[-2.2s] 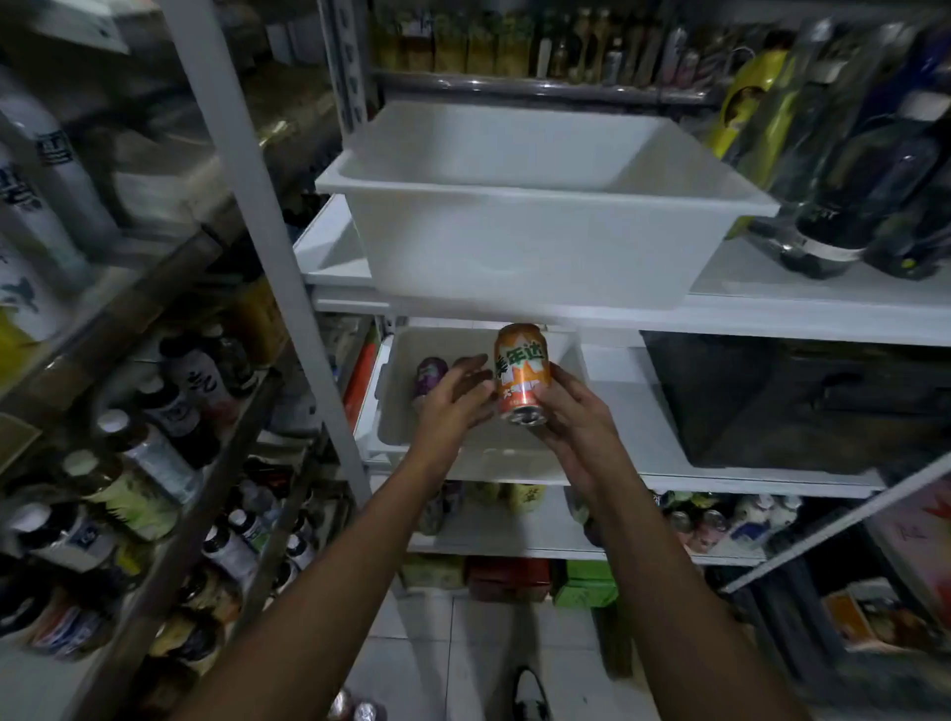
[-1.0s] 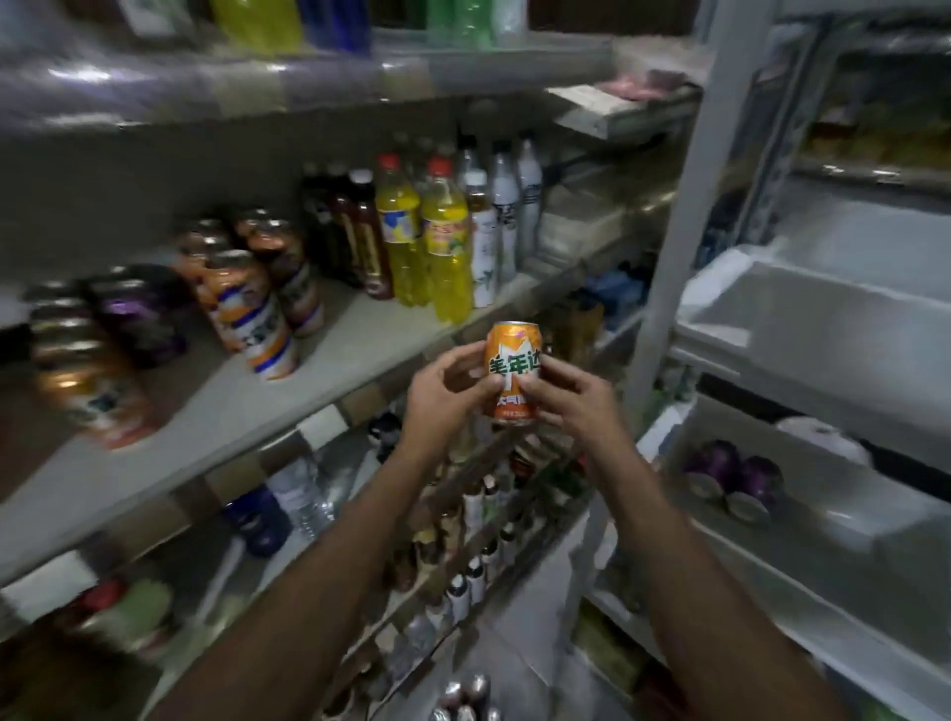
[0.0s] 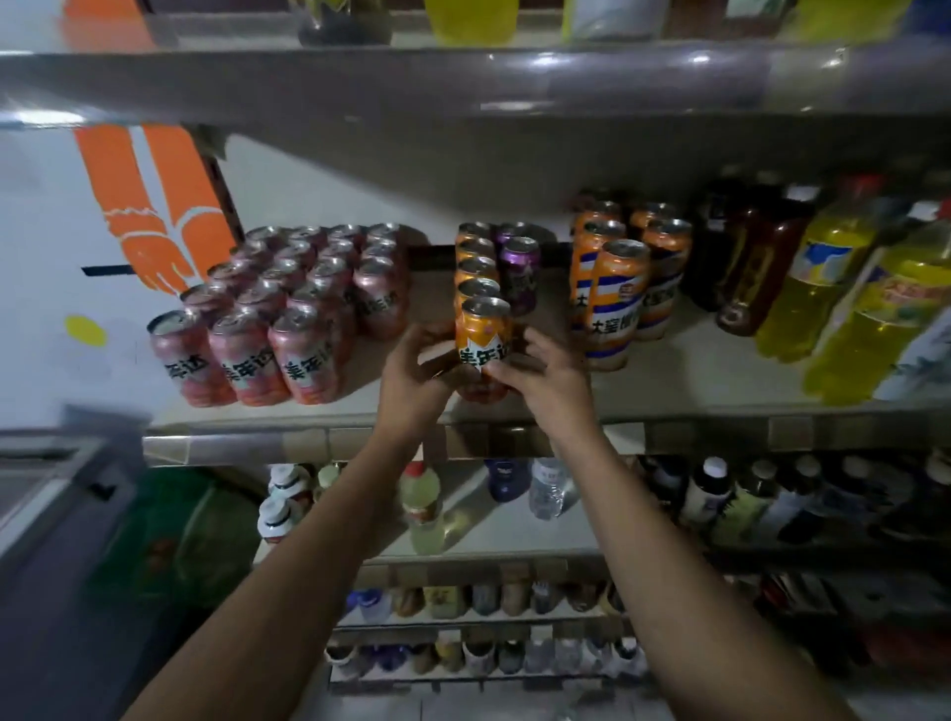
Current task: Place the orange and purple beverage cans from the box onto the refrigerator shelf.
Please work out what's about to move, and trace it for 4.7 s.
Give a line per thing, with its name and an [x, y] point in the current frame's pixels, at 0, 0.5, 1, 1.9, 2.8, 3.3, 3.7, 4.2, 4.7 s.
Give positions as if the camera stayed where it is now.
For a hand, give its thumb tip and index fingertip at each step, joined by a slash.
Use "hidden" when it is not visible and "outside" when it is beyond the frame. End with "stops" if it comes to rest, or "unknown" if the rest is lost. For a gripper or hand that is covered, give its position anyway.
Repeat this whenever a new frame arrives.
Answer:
left hand: [474, 372]/[455, 337] [468, 375]/[442, 344] [470, 376]/[449, 340] [887, 545]/[902, 502] outside outside outside outside outside
right hand: [485, 362]/[519, 329] [484, 372]/[513, 334] [479, 372]/[513, 332] [941, 589]/outside outside outside outside outside outside

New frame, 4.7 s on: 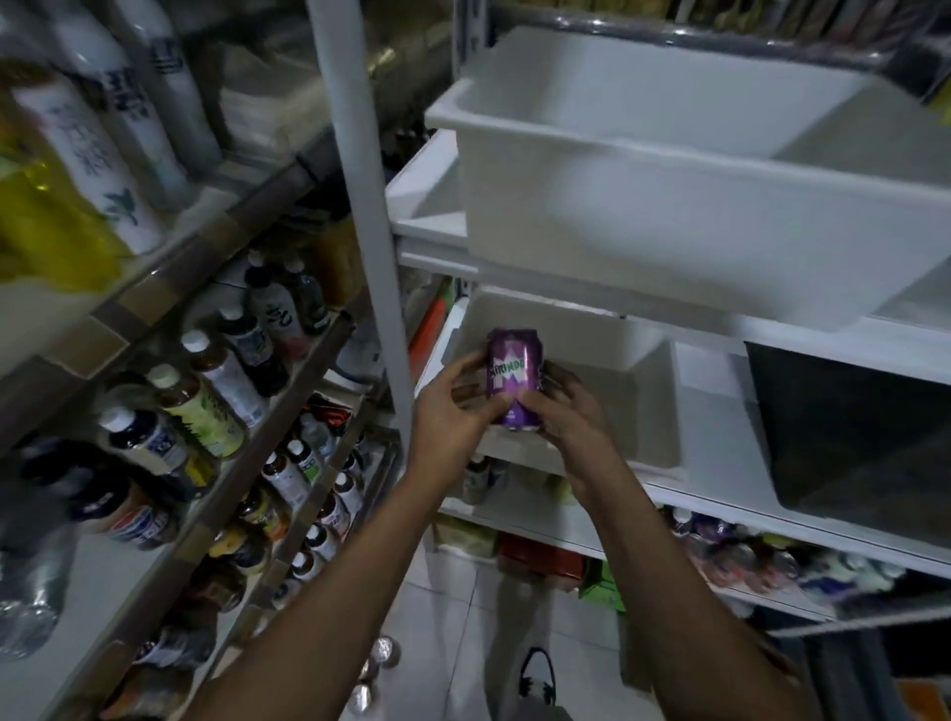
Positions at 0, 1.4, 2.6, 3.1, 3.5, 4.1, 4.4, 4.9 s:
purple Mirinda can: [514, 379] outside outside outside stops
left hand: [516, 396]/[489, 350] outside outside outside [22, 427]/outside [466, 410]/[473, 369] [504, 377]/[503, 349] [496, 360]/[495, 346]
right hand: [518, 396]/[527, 366] outside outside outside [113, 386]/[75, 322] [497, 406]/[500, 373] [511, 383]/[510, 360] [510, 370]/[511, 348]

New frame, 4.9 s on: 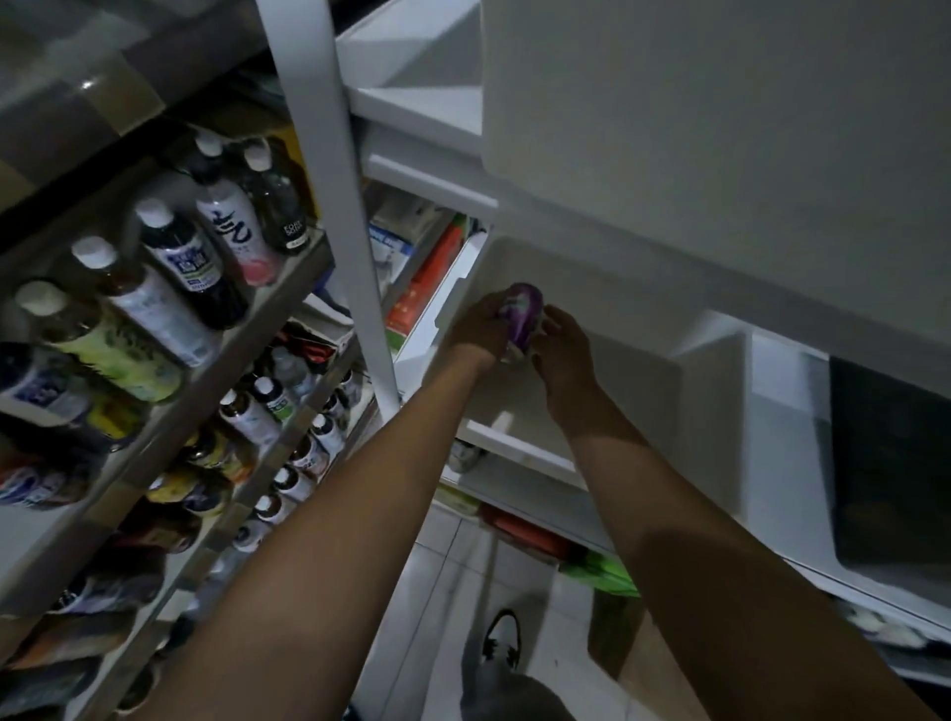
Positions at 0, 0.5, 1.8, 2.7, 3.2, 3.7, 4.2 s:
purple Mirinda can: [519, 318] [521, 318] outside hidden hidden hidden hidden
left hand: [509, 330]/[510, 308] [528, 346]/[518, 311] unknown
right hand: [525, 345]/[531, 314] [517, 343]/[531, 316] outside unknown

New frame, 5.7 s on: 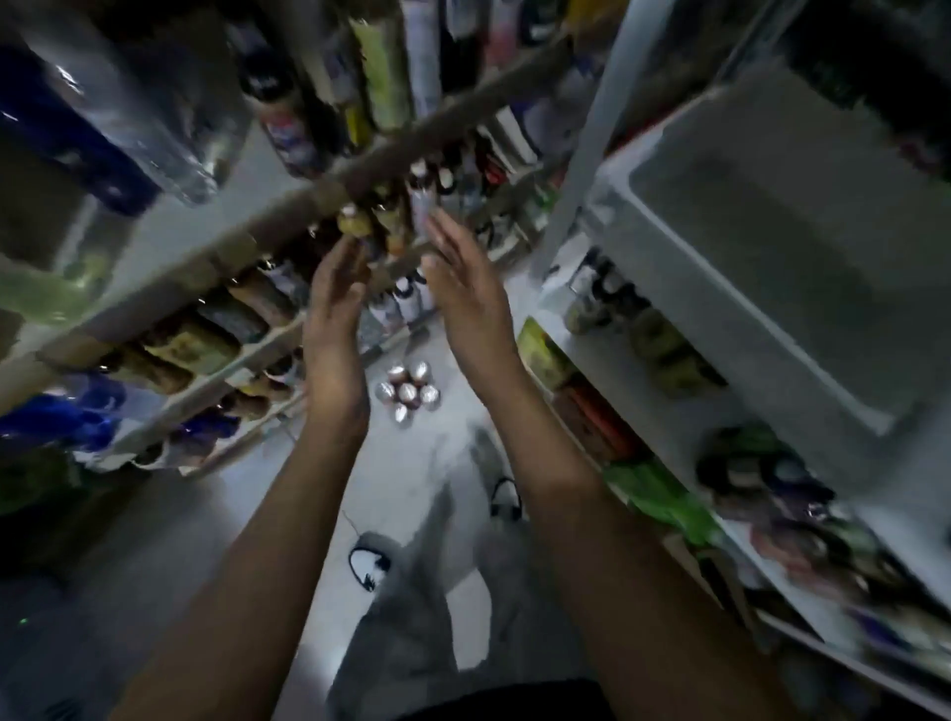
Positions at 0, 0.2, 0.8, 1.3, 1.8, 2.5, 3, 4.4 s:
pink Mirinda can: [403, 415] [403, 415] [403, 415] [403, 415] [402, 421] [390, 416] [240, 329] outside
left hand: [365, 282]/[354, 238] [380, 351]/[376, 321] [379, 413]/[373, 395] [395, 411]/[389, 399] [405, 426]/[393, 416] [381, 421]/[380, 414] [210, 352]/[211, 325] unknown
right hand: [422, 254]/[433, 211] [436, 334]/[448, 302] [418, 391]/[427, 373] [422, 397]/[427, 383] [412, 434]/[414, 417] [403, 424]/[405, 412] [261, 338]/[267, 302] outside

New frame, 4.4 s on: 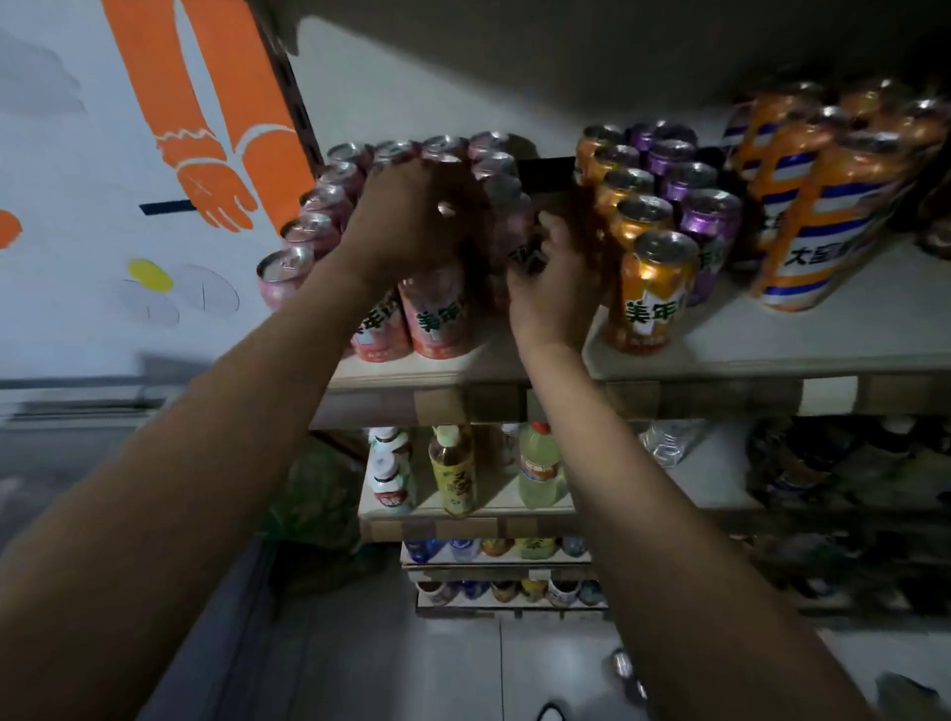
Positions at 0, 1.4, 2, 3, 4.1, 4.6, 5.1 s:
pink Mirinda can: [510, 245] [492, 224] stops
pink Mirinda can: [666, 710] [666, 710] [666, 710] [666, 710] [722, 673] [679, 459] [530, 311]
left hand: [474, 215]/[485, 202] [638, 454]/[654, 408] [739, 645]/[734, 610] [642, 692]/[644, 674] [707, 681]/[709, 644] [654, 469]/[649, 417] [512, 304]/[503, 272]
right hand: [513, 251]/[531, 218] [764, 461]/[773, 402] [815, 673]/[823, 635] [683, 714]/[695, 702] [762, 701]/[765, 683] [718, 499]/[738, 427] [533, 319]/[564, 264]

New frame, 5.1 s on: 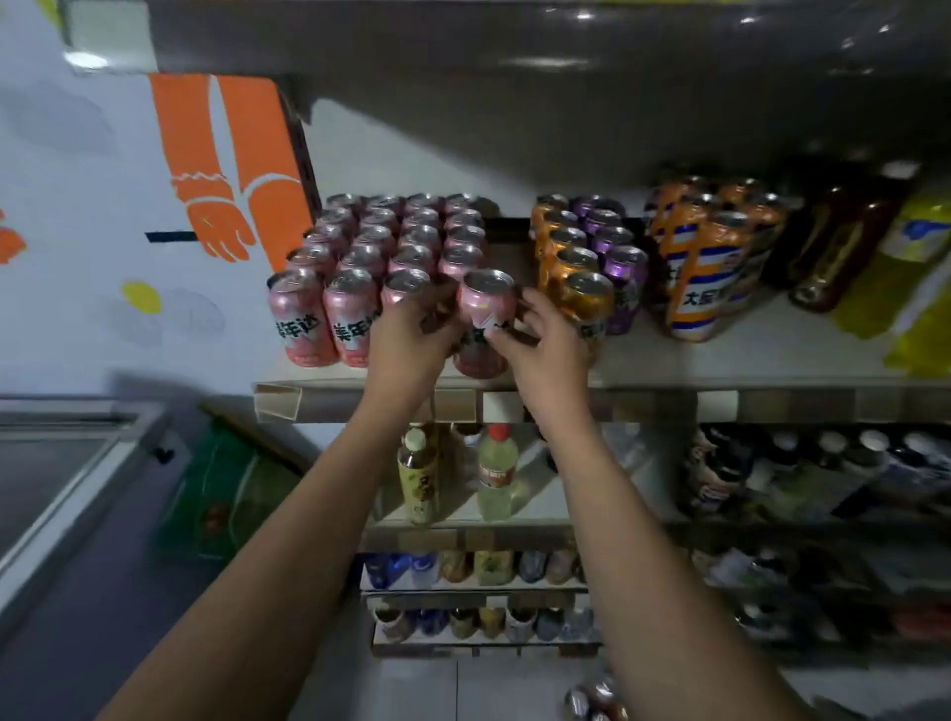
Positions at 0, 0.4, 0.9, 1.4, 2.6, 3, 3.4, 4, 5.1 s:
pink Mirinda can: [484, 323] [468, 312] [463, 314] [463, 315] hidden hidden hidden hidden hidden
purple Mirinda can: outside outside outside outside outside outside outside outside [707, 616]
left hand: [469, 312]/[464, 290] [442, 303]/[449, 294] [423, 344]/[433, 339] [426, 364]/[434, 348] [638, 590]/[636, 557] outside/[611, 720] outside outside [682, 625]/[690, 584]
right hand: [485, 326]/[510, 288] [474, 315]/[490, 288] [459, 313]/[482, 281] [460, 318]/[478, 283] [690, 613]/[700, 582] outside outside outside [712, 619]/[731, 593]

